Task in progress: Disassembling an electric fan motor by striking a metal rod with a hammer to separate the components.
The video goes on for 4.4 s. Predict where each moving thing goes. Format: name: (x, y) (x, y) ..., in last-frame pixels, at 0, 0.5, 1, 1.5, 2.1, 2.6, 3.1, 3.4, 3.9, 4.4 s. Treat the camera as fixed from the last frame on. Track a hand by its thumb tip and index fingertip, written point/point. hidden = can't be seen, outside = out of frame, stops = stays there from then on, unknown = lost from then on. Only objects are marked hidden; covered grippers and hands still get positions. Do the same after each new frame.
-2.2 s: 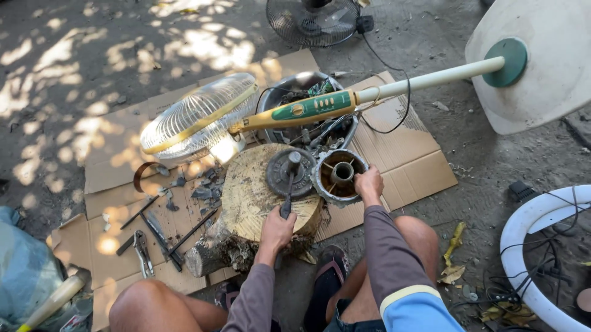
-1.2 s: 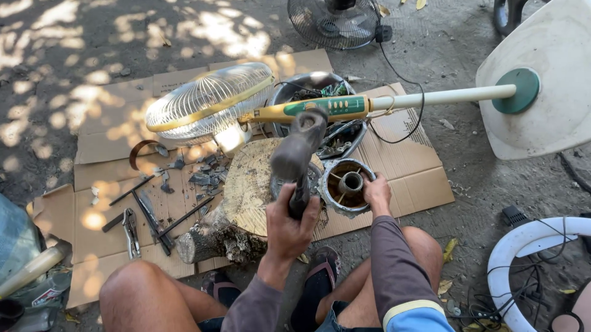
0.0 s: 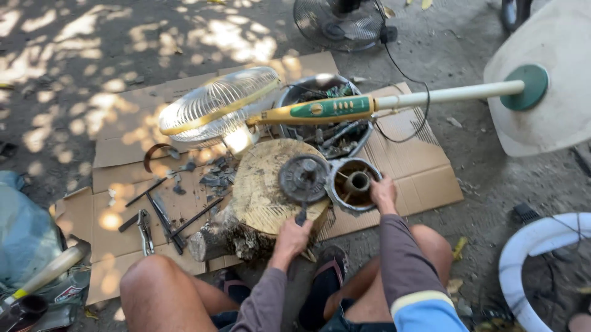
ball-peen hammer: (305, 196) (297, 199) (301, 192) (321, 184) (309, 189) (318, 149) (333, 140) (315, 169) (315, 147) (315, 179)
round metal motor housing: (356, 184) (350, 189) (349, 196) (347, 195) (345, 193) (347, 192) (345, 188) stops
left hand: (310, 223)/(306, 231) (303, 231)/(298, 235) (304, 220)/(301, 223) (314, 217)/(312, 216) (301, 222)/(293, 227) (312, 191)/(309, 183) (311, 185)/(311, 195) (315, 195)/(309, 204) (312, 183)/(308, 191) (305, 217)/(298, 224)
right hand: (372, 178)/(378, 178) (362, 177)/(369, 171) (359, 182)/(367, 180) (356, 180)/(364, 181) (356, 181)/(364, 182) (358, 180)/(364, 180) (357, 175)/(365, 176) (357, 175)/(364, 176) (355, 174)/(363, 175) (357, 173)/(363, 170)

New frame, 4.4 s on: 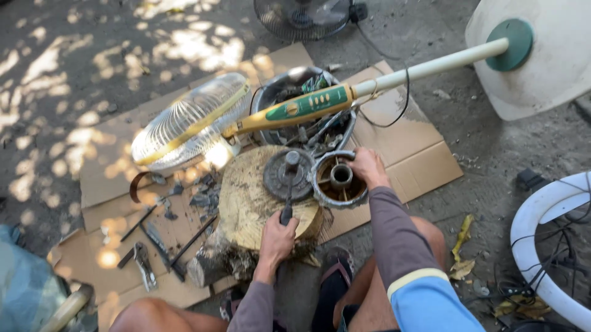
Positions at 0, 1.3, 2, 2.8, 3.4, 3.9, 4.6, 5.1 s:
ball-peen hammer: (289, 189) (287, 196) (272, 198) (264, 206) stops
round metal motor housing: (339, 179) (343, 182) (348, 187) (352, 188) (351, 189) (348, 189) (333, 176) (317, 186)
left hand: (296, 221)/(291, 229) (298, 229)/(297, 238) (278, 225)/(271, 223) (308, 187)/(306, 185) (240, 189)/(232, 180) (288, 212)/(273, 198) (294, 211)/(275, 195) (294, 224)/(272, 209)
right hand: (346, 163)/(352, 159) (345, 165)/(354, 163) (352, 171)/(359, 164) (353, 174)/(362, 166) (351, 172)/(361, 166) (344, 172)/(359, 167) (339, 178)/(348, 154) (325, 164)/(332, 155)

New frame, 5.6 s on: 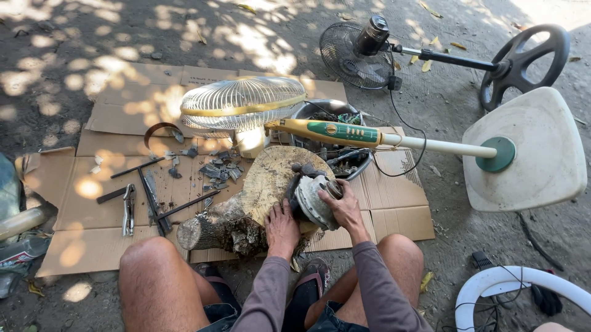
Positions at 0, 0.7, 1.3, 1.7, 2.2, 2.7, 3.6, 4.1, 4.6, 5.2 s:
round metal motor housing: (319, 200) (346, 194) (337, 195) (352, 196) (355, 195) (342, 193) (346, 194) (338, 195) (338, 188) (347, 187)
right hand: (315, 194)/(332, 181) (330, 201)/(357, 178) (358, 187)/(360, 188) (361, 181)/(364, 192) (371, 186)/(367, 197) (342, 199)/(361, 181) (344, 210)/(363, 186) (353, 188)/(350, 190) (329, 201)/(348, 187) (340, 198)/(361, 180)

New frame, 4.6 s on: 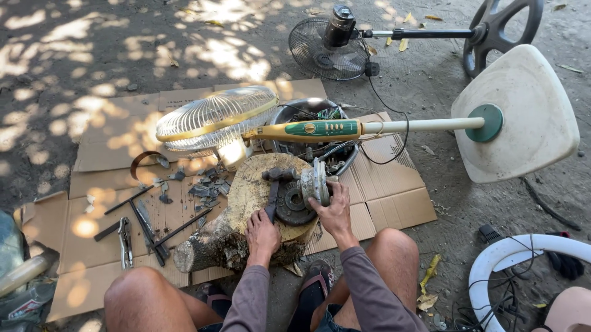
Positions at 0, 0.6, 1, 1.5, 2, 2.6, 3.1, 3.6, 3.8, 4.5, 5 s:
ball-peen hammer: (273, 195) (273, 195) (273, 195) (273, 195) (273, 195) (273, 195) (271, 194) (280, 189) (286, 172) (317, 191) (297, 193)
round metal motor housing: (316, 187) (325, 184) (324, 196) (314, 198) (342, 193) (323, 189) (324, 189) (318, 190) (316, 189) (318, 193) (311, 182)
left hand: (276, 225)/(262, 211) (276, 226)/(262, 212) (277, 229)/(263, 216) (282, 229)/(268, 214) (281, 226)/(266, 211) (280, 226)/(265, 215) (272, 225)/(257, 208) (283, 219)/(283, 222) (301, 211)/(283, 191) (301, 224)/(294, 204) (288, 221)/(287, 218)
right hand: (309, 202)/(326, 183) (320, 196)/(338, 175) (334, 199)/(323, 190) (322, 190)/(330, 172) (363, 182)/(351, 177) (331, 180)/(337, 164) (338, 184)/(339, 167) (335, 182)/(336, 169) (328, 184)/(330, 170) (329, 179)/(329, 168) (318, 179)/(324, 164)

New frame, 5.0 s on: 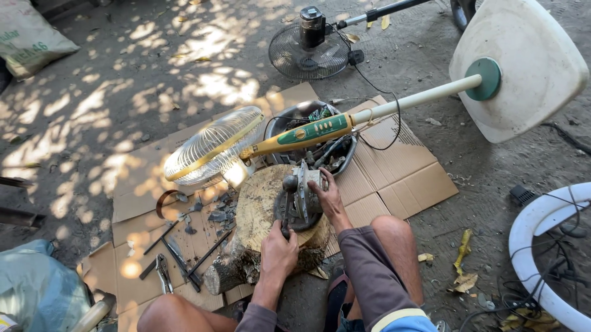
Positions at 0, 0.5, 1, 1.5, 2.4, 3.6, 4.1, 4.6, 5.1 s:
ball-peen hammer: (287, 205) (272, 199) (201, 221) (290, 198) (288, 202) (166, 167) (275, 200) (224, 197) (284, 203)
left hand: (291, 232)/(291, 229) (285, 226)/(285, 228) (257, 224)/(257, 221) (294, 224)/(292, 219) (296, 230)/(292, 240) (233, 232)/(206, 222) (289, 223)/(291, 224) (266, 227)/(267, 228) (291, 227)/(293, 229)

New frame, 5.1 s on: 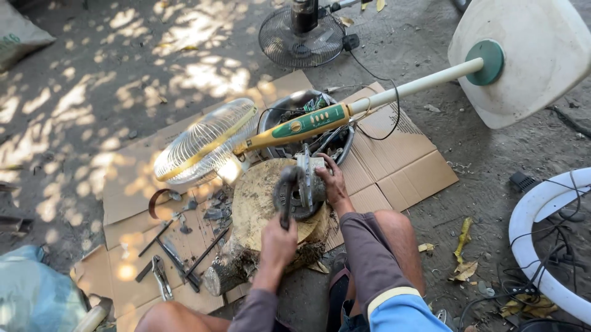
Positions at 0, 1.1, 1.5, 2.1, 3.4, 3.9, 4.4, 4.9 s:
ball-peen hammer: (285, 196) (186, 200) (282, 203) (289, 191) (280, 192) (291, 198) (276, 217) (273, 219)
round metal motor housing: (309, 179) (312, 182) (303, 185) (308, 181) (324, 176) (320, 174) (298, 188) (297, 196)
dark iron weight plate: (298, 197) (298, 197) (298, 197) (298, 197) (298, 197) (289, 184) (272, 203) (278, 207)
left hand: (293, 220)/(295, 221) (86, 248)/(126, 236) (288, 221)/(287, 219) (292, 213)/(291, 221) (287, 212)/(288, 218) (295, 221)/(295, 225) (287, 241)/(286, 244) (283, 242)/(284, 241)
right hand: (316, 171)/(316, 154) (322, 174)/(321, 161) (311, 173)/(312, 157) (315, 168)/(315, 156) (340, 160)/(334, 158) (344, 159)/(330, 159) (313, 167)/(305, 168) (304, 186)/(303, 173)

